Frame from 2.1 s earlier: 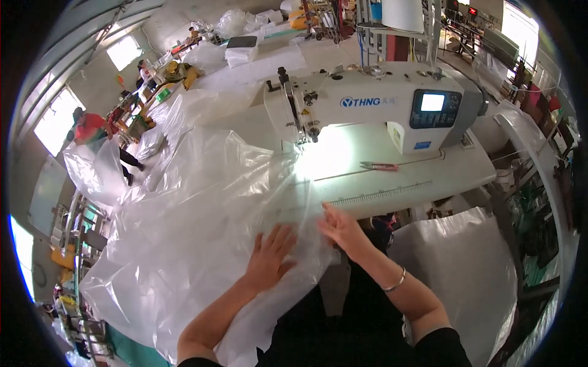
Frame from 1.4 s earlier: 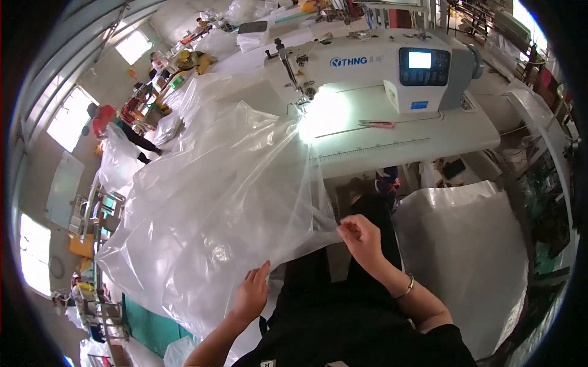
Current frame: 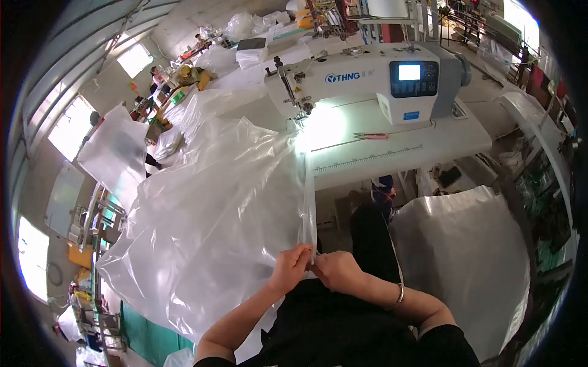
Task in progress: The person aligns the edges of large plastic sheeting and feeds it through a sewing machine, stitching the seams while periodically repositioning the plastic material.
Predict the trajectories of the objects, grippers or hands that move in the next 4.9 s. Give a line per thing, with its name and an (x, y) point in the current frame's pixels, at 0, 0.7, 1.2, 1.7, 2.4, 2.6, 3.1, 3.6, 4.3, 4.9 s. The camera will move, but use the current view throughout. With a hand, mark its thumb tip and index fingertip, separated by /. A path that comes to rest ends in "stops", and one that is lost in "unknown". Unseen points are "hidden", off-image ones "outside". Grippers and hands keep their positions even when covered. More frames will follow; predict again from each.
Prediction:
large translucent plastic sheet: (216, 229) (207, 218) (212, 214) (212, 209) (214, 210) (214, 211) (213, 207) (211, 195) (213, 198) (218, 214)
left hand: (312, 252)/(312, 250) (319, 254)/(313, 258) (324, 256)/(316, 258) (315, 253)/(311, 256) (325, 230)/(325, 235) (335, 233)/(330, 234) (311, 182)/(315, 171) (299, 162)/(305, 154) (311, 202)/(304, 179) (287, 279)/(285, 270)
right hand: (312, 269)/(321, 267) (311, 238)/(309, 234) (306, 141)/(313, 140) (307, 150)/(307, 148) (319, 178)/(322, 175) (316, 172)/(319, 169) (326, 195)/(323, 176) (313, 182)/(312, 167) (301, 152)/(309, 142) (328, 259)/(329, 257)

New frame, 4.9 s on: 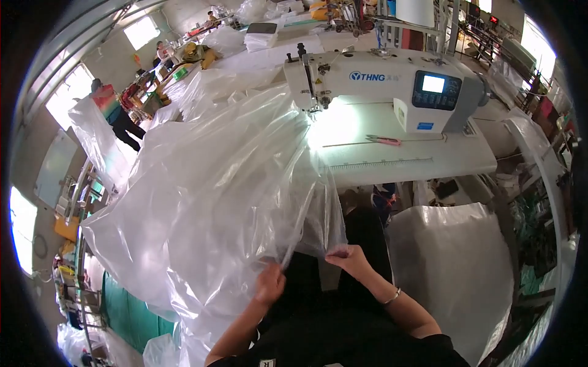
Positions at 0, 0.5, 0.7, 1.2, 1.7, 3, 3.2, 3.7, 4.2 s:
large translucent plastic sheet: (216, 202) (214, 216) (214, 216) (215, 221) (212, 214) (214, 183) (213, 178) (212, 174) (209, 174)
left hand: (282, 276)/(280, 266) (285, 273)/(282, 265) (263, 273)/(264, 269) (287, 282)/(291, 280) (280, 279)/(283, 279) (306, 243)/(308, 238) (306, 222)/(307, 217) (313, 179)/(311, 180) (320, 172)/(322, 167)
right hand: (327, 260)/(328, 258) (323, 280)/(329, 279) (312, 283)/(318, 282) (303, 288)/(301, 283) (299, 278)/(298, 274) (319, 162)/(321, 161) (317, 155)/(322, 155) (319, 142)/(320, 142) (324, 189)/(325, 185)

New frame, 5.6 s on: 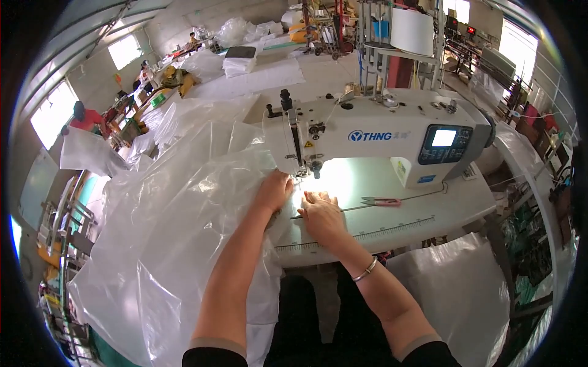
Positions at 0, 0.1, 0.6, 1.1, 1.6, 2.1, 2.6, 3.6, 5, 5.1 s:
large translucent plastic sheet: (184, 239) (183, 239) (193, 235) (198, 261) (186, 290) (161, 288) (180, 294) (207, 260) (184, 251) (184, 248)
left hand: (293, 179)/(289, 176) (293, 179)/(289, 175) (215, 176)/(221, 158) (181, 264)/(180, 244) (210, 350)/(211, 341) (100, 303)/(98, 295) (78, 294)/(77, 278) (339, 228)/(323, 207) (309, 227)/(305, 209) (308, 227)/(305, 209)
right hand: (302, 211)/(304, 199) (303, 211)/(304, 199) (300, 198)/(310, 203) (315, 190)/(322, 192) (284, 221)/(288, 222) (266, 231)/(270, 235) (359, 296)/(346, 282) (367, 312)/(363, 318) (324, 177)/(326, 186) (318, 168)/(319, 178)

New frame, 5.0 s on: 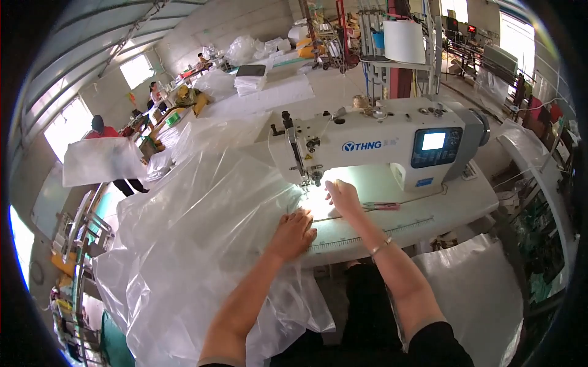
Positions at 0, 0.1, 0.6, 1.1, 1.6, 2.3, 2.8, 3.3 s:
large translucent plastic sheet: (202, 252) (202, 250) (207, 233) (213, 230) (217, 234) (205, 235) (199, 240) (199, 239)
pink thread snips: (381, 206) (381, 206) (381, 206) (381, 206) (381, 206) (359, 209) (314, 206) (304, 196)
left hand: (314, 231)/(311, 215) (314, 231)/(311, 215) (315, 231)/(313, 214) (317, 237)/(315, 220) (318, 243)/(317, 226) (296, 213)/(294, 203) (274, 203)/(273, 200) (266, 201)/(265, 200)
right hand: (326, 185)/(329, 194) (321, 178)/(324, 187) (322, 173)/(323, 180) (322, 173)/(324, 179) (335, 179)/(340, 180) (347, 206)/(349, 204) (313, 211)/(315, 206) (299, 205)/(302, 202)

